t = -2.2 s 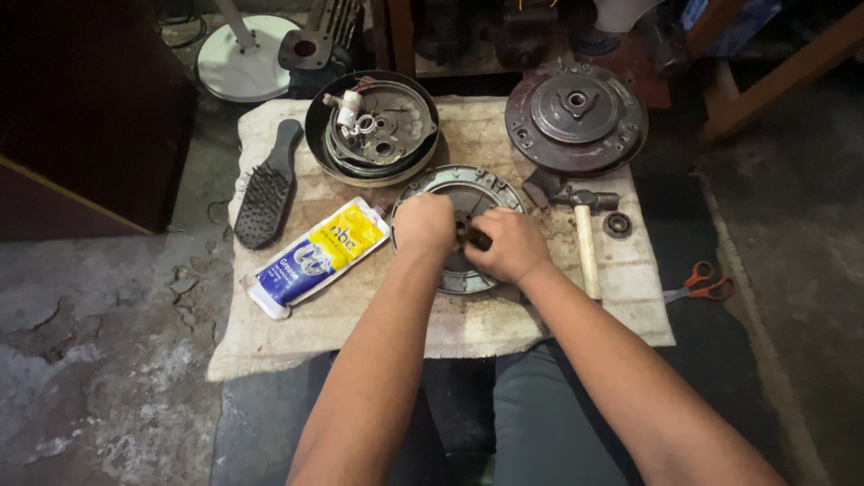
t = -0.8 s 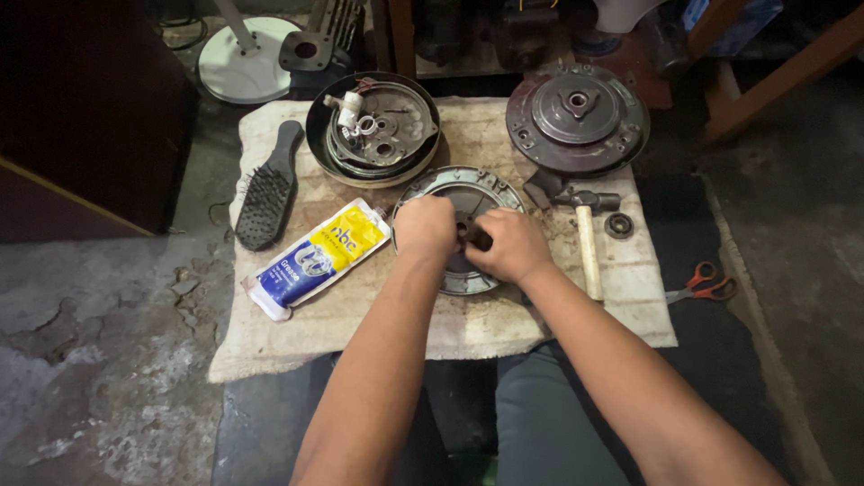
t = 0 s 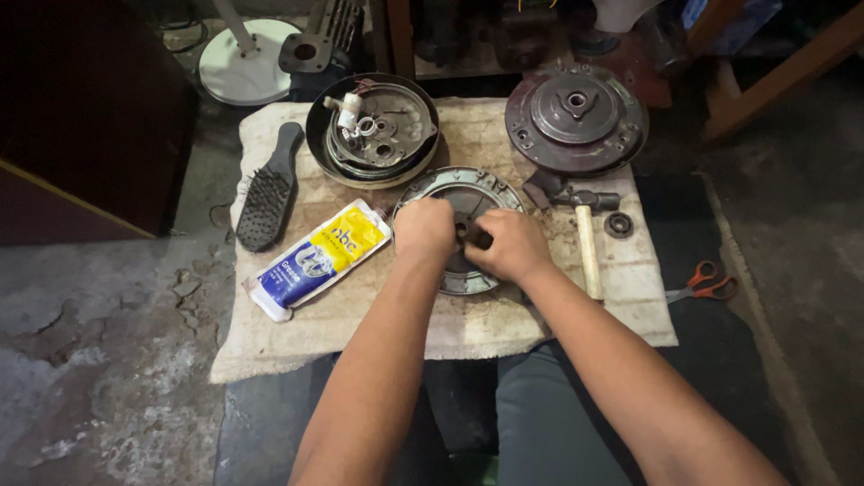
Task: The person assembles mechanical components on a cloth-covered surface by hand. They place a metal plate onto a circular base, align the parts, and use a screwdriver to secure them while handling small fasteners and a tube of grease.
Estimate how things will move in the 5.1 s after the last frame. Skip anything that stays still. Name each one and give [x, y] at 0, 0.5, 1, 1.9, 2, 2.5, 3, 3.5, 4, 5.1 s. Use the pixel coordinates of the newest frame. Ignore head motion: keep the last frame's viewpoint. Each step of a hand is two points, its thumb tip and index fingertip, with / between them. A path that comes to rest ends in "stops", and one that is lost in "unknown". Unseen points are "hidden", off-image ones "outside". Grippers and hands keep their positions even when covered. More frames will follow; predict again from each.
left hand: [446, 238]/[440, 226] [449, 243]/[441, 228] [447, 240]/[441, 228] [442, 226]/[440, 224] [443, 231]/[441, 225] [446, 233]/[442, 226] [443, 231]/[440, 228] [431, 220]/[431, 218] [416, 259]/[432, 232] [427, 257]/[420, 241]
right hand: [468, 248]/[481, 235] [468, 244]/[481, 231] [470, 218]/[472, 201] [469, 220]/[480, 214] [503, 216]/[512, 206] [580, 224]/[582, 219] [463, 214]/[467, 209] [467, 213]/[465, 202] [457, 221]/[461, 210] [448, 229]/[455, 220]

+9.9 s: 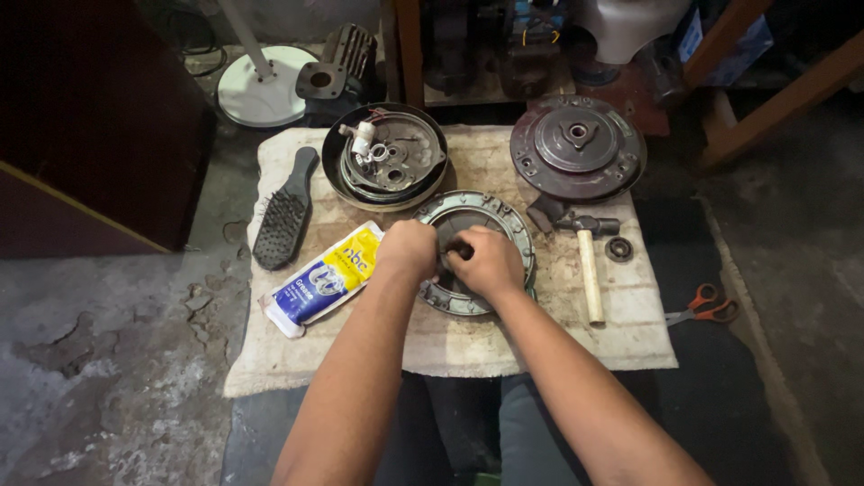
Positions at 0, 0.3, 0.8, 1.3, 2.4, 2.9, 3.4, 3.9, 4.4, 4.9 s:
green-handled screwdriver: hidden hidden hidden hidden [526, 294] [599, 196] [496, 204] [491, 200] [488, 206] [481, 206]
small dark metal plate with center hole: [447, 262] [447, 262] [448, 261] [448, 260] [464, 252] stops
left hand: [428, 275]/[424, 253] [428, 275]/[424, 253] [428, 275]/[425, 255] [427, 270]/[425, 252] [458, 289]/[439, 263] [454, 285]/[440, 263] [448, 276]/[442, 256] stops
right hand: [447, 256]/[456, 245] [447, 255]/[458, 247] [447, 256]/[459, 246] [448, 255]/[459, 244] [514, 309]/[547, 253] [586, 204]/[609, 180] [497, 201]/[501, 171] [492, 200]/[488, 164] [497, 212]/[477, 178] [485, 211]/[477, 177]

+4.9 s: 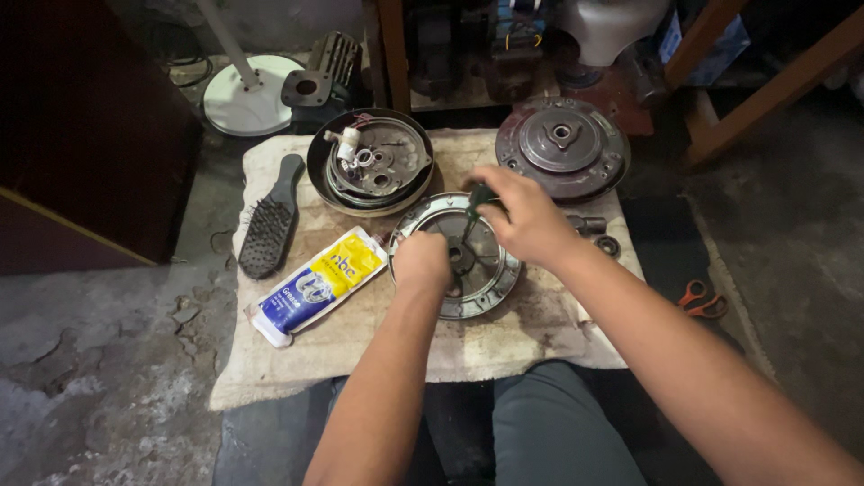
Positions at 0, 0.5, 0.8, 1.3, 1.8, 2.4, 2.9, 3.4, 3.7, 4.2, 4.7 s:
green-handled screwdriver: [475, 207] [467, 198] [472, 191] [466, 197] [474, 207] [476, 218] [471, 223] [473, 219] [474, 217] stops
left hand: [446, 280]/[437, 258] [442, 272]/[433, 258] [446, 286]/[428, 266] [485, 211]/[461, 180] [477, 296]/[434, 234] [476, 286]/[436, 233] [468, 282]/[439, 231] stops
right hand: [479, 211]/[470, 178] [452, 198]/[456, 158] [466, 198]/[457, 167] [464, 184]/[472, 162] [455, 178]/[483, 170] [492, 196]/[488, 190] [491, 208]/[479, 203] [474, 205]/[465, 194] [454, 206]/[453, 198] [488, 200]/[486, 189] [499, 202]/[498, 197]

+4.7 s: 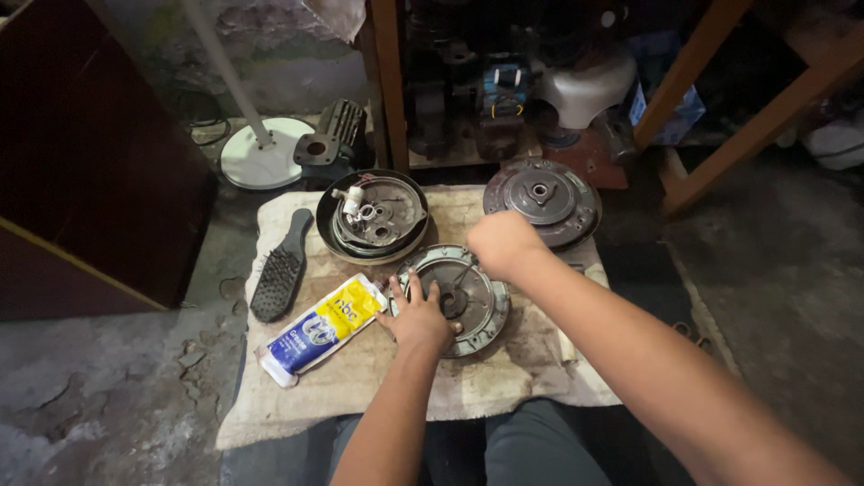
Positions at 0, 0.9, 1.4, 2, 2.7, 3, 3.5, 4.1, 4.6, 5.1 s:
green-handled screwdriver: [470, 266] [469, 272] [465, 273] [456, 244] [452, 251] [468, 246] [475, 247] [466, 247] [467, 238] [459, 240]
right hand: [490, 259]/[489, 254] [489, 258]/[488, 258] [475, 259]/[478, 260] [464, 257]/[463, 248] [442, 260]/[456, 215] [454, 253]/[466, 230] [457, 254]/[477, 227] [450, 257]/[456, 209] [457, 236]/[465, 213] [454, 240]/[450, 213]

